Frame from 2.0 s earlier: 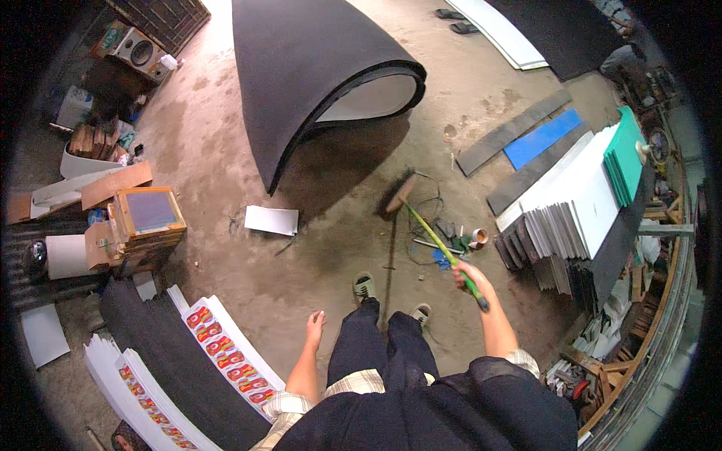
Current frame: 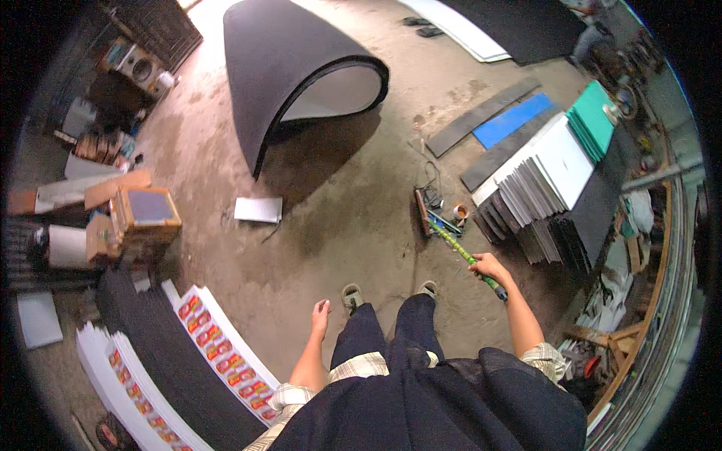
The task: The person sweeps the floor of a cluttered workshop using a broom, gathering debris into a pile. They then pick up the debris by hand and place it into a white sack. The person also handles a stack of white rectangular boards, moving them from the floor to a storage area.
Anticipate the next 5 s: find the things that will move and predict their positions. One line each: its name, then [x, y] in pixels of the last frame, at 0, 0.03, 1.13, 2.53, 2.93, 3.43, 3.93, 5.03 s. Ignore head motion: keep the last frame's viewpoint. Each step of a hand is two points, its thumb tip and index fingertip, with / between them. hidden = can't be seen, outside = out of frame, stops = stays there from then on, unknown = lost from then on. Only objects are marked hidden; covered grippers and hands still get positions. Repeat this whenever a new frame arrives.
broom with green handle: [451, 241] [453, 243] [510, 239] [516, 273] stops
left hand: [330, 301]/[329, 299] [329, 298]/[327, 296] [566, 241]/[570, 233] [404, 222]/[402, 219] [403, 223]/[403, 209] [419, 211]/[430, 194] [423, 212]/[430, 212] [417, 210]/[427, 207]
right hand: [472, 270]/[472, 258] [471, 271]/[473, 259] [598, 230]/[596, 225] [464, 291]/[469, 290] [439, 252]/[450, 251] [429, 226]/[448, 223] [433, 228]/[440, 211] [459, 224]/[467, 216]

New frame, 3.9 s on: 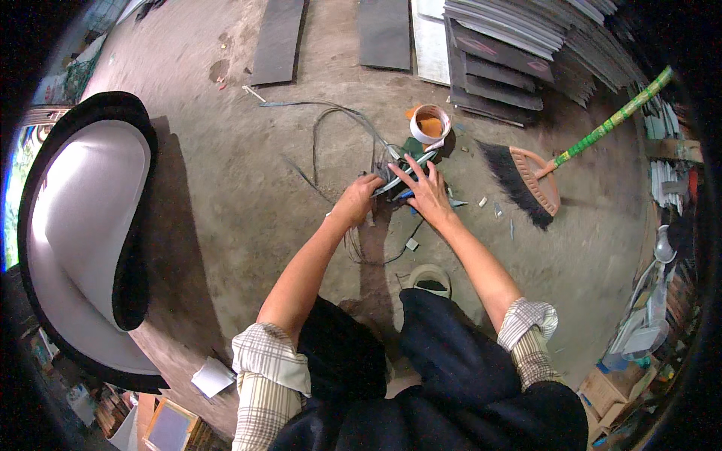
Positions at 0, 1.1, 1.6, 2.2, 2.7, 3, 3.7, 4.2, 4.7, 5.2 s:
bundle of scrap strips and debris: [397, 178] [433, 156] [448, 202] [444, 193] [494, 204] [502, 215] [462, 200] [448, 177] hidden hidden
left hand: [371, 197]/[383, 184] [358, 202]/[368, 179] [357, 192]/[364, 174] [365, 187]/[371, 171] [392, 174]/[400, 160] [391, 170]/[399, 157] [439, 188]/[447, 169] [430, 189]/[433, 159] [542, 221]/[430, 36] unknown
right hand: [415, 199]/[397, 165] [458, 157]/[461, 129] [433, 228]/[470, 189] [457, 204]/[458, 182] [495, 214]/[510, 202] [498, 223]/[513, 213] [466, 191]/[460, 188] [451, 159]/[453, 164] unknown

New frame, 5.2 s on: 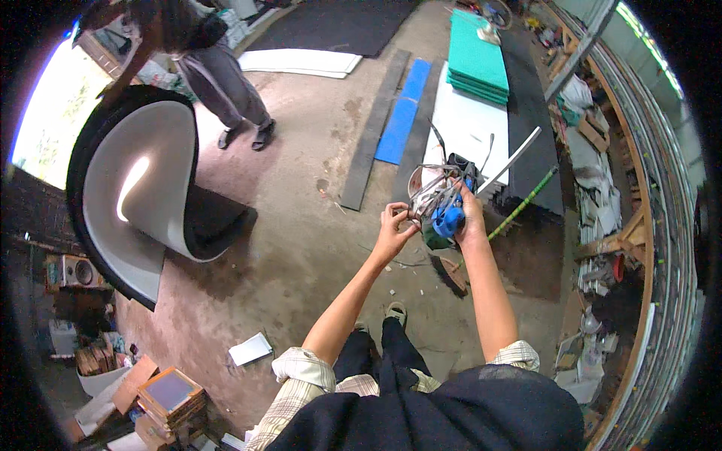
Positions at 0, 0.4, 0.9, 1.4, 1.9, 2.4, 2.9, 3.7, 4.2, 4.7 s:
bundle of scrap strips and debris: [442, 203] [438, 198] [477, 276] [446, 288] [445, 284] [423, 228] [271, 258] [117, 313] [92, 293] [68, 296]
left hand: [418, 227]/[414, 217] [393, 227]/[396, 227] [392, 253]/[389, 260] [415, 268]/[416, 255] [414, 255]/[412, 258] [406, 215]/[404, 214] [257, 255]/[254, 246] [119, 322]/[110, 312] [95, 299]/[87, 301] [70, 297]/[65, 302]
right hand: [458, 179]/[448, 180] [455, 174]/[449, 176] [478, 268]/[490, 265] [449, 286]/[457, 283] [446, 281]/[455, 280] [422, 232]/[429, 222] [262, 248]/[263, 239] [111, 309]/[111, 303] [88, 290]/[92, 290] [64, 293]/[66, 293]

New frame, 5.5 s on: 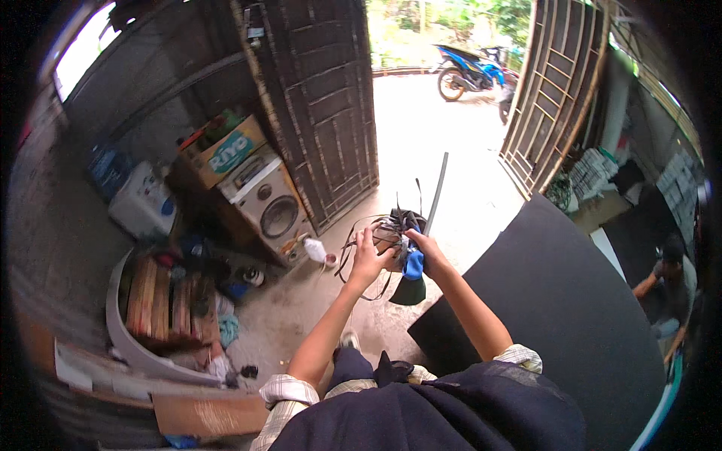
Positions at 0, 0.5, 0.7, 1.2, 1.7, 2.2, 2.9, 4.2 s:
bundle of scrap strips and debris: [399, 242] [457, 151] [486, 150] [539, 138] [564, 139] [590, 151] [606, 157] [576, 128]
left hand: [393, 250]/[377, 225] [449, 158]/[447, 137] [478, 155]/[481, 140] [532, 139]/[536, 131] [560, 140]/[564, 136] [588, 151]/[592, 148] [601, 157]/[604, 153] [571, 129]/[568, 124]
right hand: [409, 231]/[404, 236] [464, 157]/[462, 158] [495, 159]/[491, 161] [545, 147]/[541, 149] [571, 148]/[568, 150] [596, 160]/[594, 161] [609, 163]/[608, 166] [574, 127]/[574, 128]

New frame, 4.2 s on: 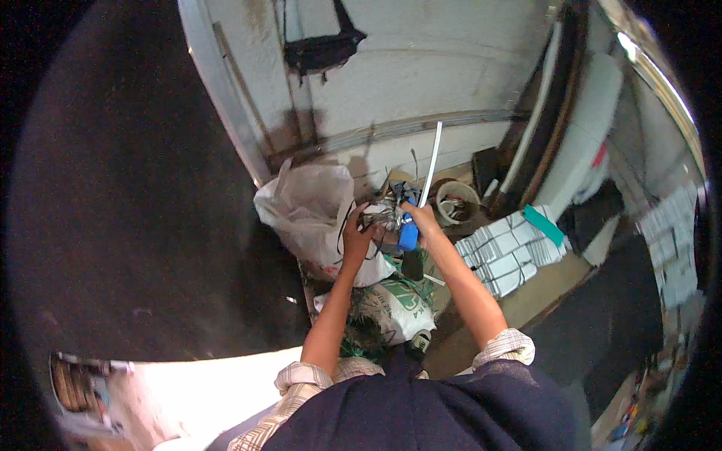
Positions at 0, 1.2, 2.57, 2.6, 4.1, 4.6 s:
bundle of scrap strips and debris: [394, 220] [289, 213] hidden hidden hidden hidden
left hand: [378, 225]/[368, 204] [299, 229]/[278, 222] [304, 450]/[302, 450] [301, 450]/[298, 450] [159, 420]/[160, 421] [140, 435]/[143, 437]
right hand: [403, 206]/[404, 209] [320, 228]/[322, 214] [273, 381]/[275, 383] [266, 382]/[268, 383] [127, 354]/[128, 354] [112, 390]/[114, 391]

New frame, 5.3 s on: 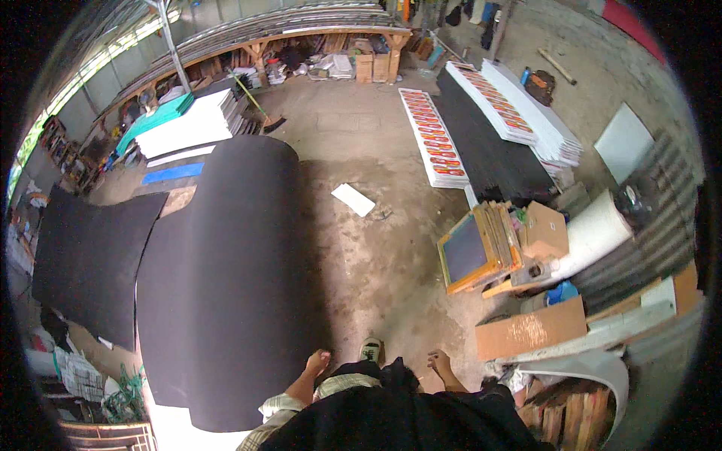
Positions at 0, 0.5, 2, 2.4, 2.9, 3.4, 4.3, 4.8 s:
small stack of white boards: [353, 200] [353, 200] [360, 193] [363, 174] [357, 96] [313, 168] outside outside
left hand: [329, 357]/[327, 355] [362, 287]/[359, 287] [368, 209]/[362, 213] [370, 186]/[362, 193] [355, 113]/[356, 117] [319, 183]/[312, 182] outside outside
right hand: [431, 355]/[429, 353] [468, 280]/[466, 280] [372, 202]/[373, 195] [374, 186]/[375, 180] [376, 102]/[368, 101] [341, 149]/[314, 147] [266, 450]/outside outside

